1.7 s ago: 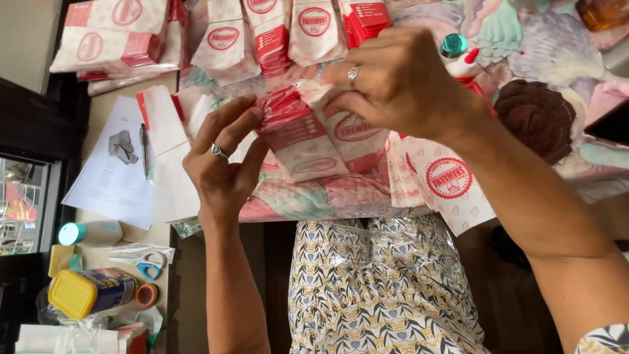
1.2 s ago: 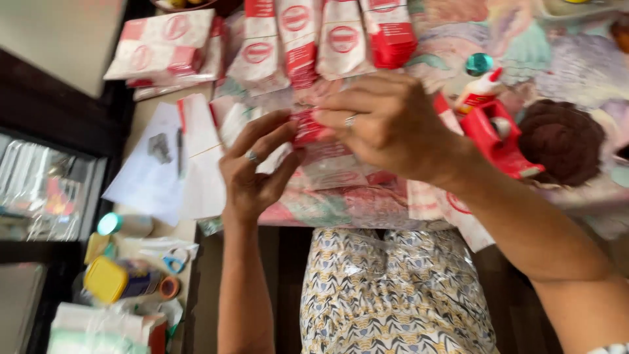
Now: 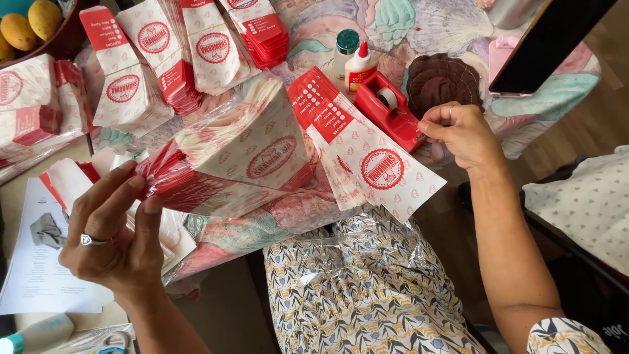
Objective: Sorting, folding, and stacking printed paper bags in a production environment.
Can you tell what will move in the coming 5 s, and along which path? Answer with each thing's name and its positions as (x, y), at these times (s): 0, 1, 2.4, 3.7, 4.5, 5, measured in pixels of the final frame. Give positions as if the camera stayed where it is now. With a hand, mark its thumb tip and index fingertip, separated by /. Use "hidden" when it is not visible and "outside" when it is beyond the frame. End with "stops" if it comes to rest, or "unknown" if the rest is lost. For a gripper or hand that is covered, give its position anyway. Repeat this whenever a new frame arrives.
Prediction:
plastic-wrapped pack of red and white printed paper bags: (234, 157) (234, 153) (185, 228) (212, 204) (190, 194) (227, 164)
left hand: (153, 191)/(136, 181) (149, 188)/(130, 176) (123, 232)/(128, 173) (175, 241)/(138, 236) (170, 207)/(129, 153) (190, 165)/(171, 147)
right hand: (420, 124)/(423, 126) (437, 151)/(437, 151) (159, 166)/(160, 166) (166, 200)/(155, 198) (224, 177)/(195, 132) (263, 148)/(241, 97)

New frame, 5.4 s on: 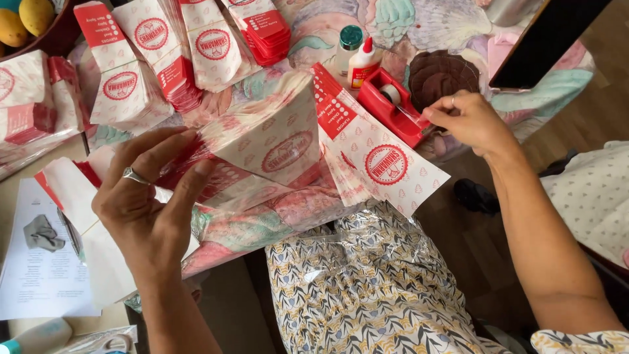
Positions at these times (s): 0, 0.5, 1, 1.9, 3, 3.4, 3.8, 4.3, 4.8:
plastic-wrapped pack of red and white printed paper bags: (254, 149) (255, 149) (255, 149) (229, 175) (246, 188) (244, 213) (268, 185) (267, 164) (241, 174)
left hand: (211, 158)/(191, 140) (209, 158)/(189, 135) (208, 160)/(186, 137) (207, 181)/(183, 130) (216, 193)/(195, 167) (223, 232)/(188, 212) (215, 225)/(153, 200) (251, 145)/(233, 150) (229, 160)/(202, 115)
right hand: (425, 115)/(425, 121) (439, 134)/(440, 127) (442, 153)/(445, 148) (339, 96)/(354, 95) (221, 137)/(196, 147) (211, 185)/(199, 176) (241, 171)/(234, 168) (294, 135)/(282, 113) (274, 124)/(258, 97)

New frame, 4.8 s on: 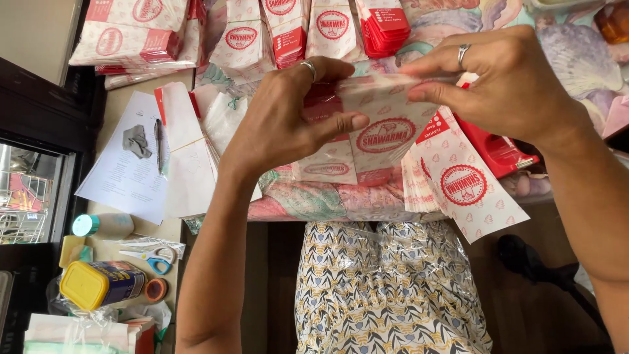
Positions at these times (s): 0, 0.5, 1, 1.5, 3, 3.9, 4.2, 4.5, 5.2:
plastic-wrapped pack of red and white printed paper bags: (359, 133) (378, 130) (385, 131) (360, 136) (380, 126) (386, 123) (385, 123) (385, 120) (369, 126)
left hand: (360, 116)/(349, 70) (359, 105)/(354, 88) (358, 114)/(355, 100) (357, 110)/(354, 89) (363, 97)/(360, 91) (360, 93)/(362, 89) (360, 93)/(360, 87) (358, 91)/(358, 85) (363, 75)/(361, 68)
right hand: (405, 99)/(404, 70) (443, 84)/(448, 66) (449, 95)/(458, 78) (391, 138)/(399, 76) (491, 79)/(502, 58) (532, 177)/(537, 170) (538, 190)/(539, 180) (524, 189)/(527, 185) (513, 96)/(517, 101)

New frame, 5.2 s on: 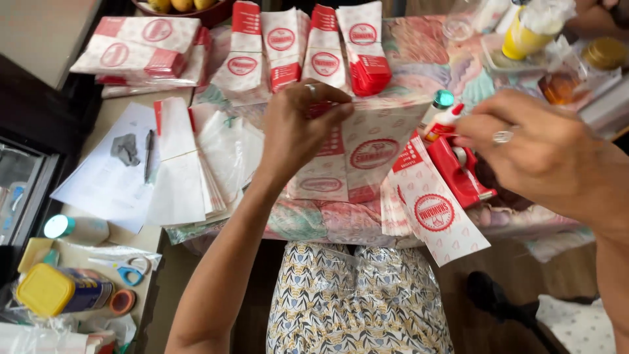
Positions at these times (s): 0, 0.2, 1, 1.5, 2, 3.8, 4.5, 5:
plastic-wrapped pack of red and white printed paper bags: (354, 149) (345, 155) (346, 167) (366, 167) (360, 159) hidden (310, 125) (313, 137)
left hand: (352, 106)/(350, 100) (352, 107)/(350, 101) (357, 124)/(351, 119) (353, 146)/(352, 143) (347, 127)/(350, 126) (248, 147)/(236, 124) (267, 172)/(265, 129) (388, 147)/(327, 115)
right hand: (470, 132)/(473, 136) (423, 112)/(401, 130) (366, 114)/(369, 107) (374, 132)/(367, 129) (408, 114)/(396, 106) unknown

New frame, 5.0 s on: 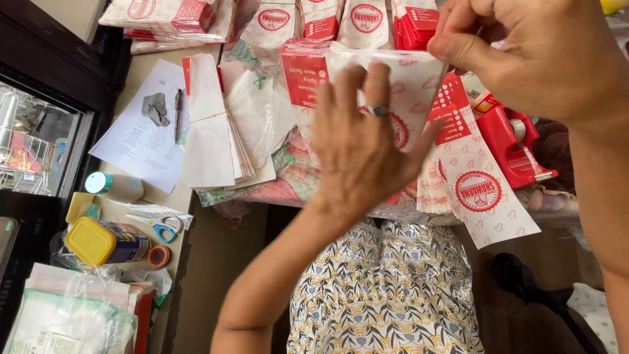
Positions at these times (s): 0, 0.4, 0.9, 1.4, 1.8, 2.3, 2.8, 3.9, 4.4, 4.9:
plastic-wrapped pack of red and white printed paper bags: (359, 98) (403, 123) (377, 141) (378, 134) (378, 135) (382, 145) (379, 144) (349, 165) (326, 179) (354, 186)
left hand: (447, 114)/(380, 72) (394, 77)/(371, 53) (330, 122)/(282, 98) (312, 128)/(302, 113) (303, 141)/(289, 134) (307, 159)/(290, 155) (302, 160)/(284, 157) (285, 155)/(308, 138) (319, 165)/(292, 143) (307, 193)/(306, 194)

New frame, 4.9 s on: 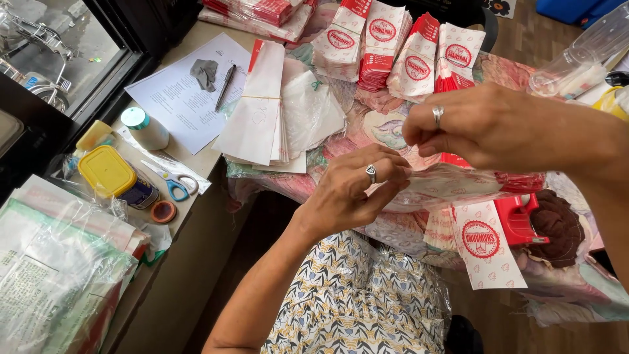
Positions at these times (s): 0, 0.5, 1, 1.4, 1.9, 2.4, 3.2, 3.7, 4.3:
plastic-wrapped pack of red and white printed paper bags: (447, 187) (445, 185) (425, 184) (389, 192) (384, 189) (385, 193) (381, 162) (385, 161) (407, 147)
left hand: (408, 180)/(403, 182) (403, 170)/(417, 142) (424, 76)/(417, 83) (409, 195)/(386, 153) (401, 200)/(379, 157) (363, 196)/(331, 191) (392, 193)/(367, 151) (394, 190)/(373, 141) (434, 121)/(414, 101)
right hand: (420, 148)/(422, 146) (422, 151)/(424, 157) (440, 114)/(474, 132) (389, 159)/(380, 132) (381, 164)/(374, 138) (400, 149)/(409, 144) (389, 157)/(381, 134) (411, 141)/(413, 107) (429, 140)/(455, 115)

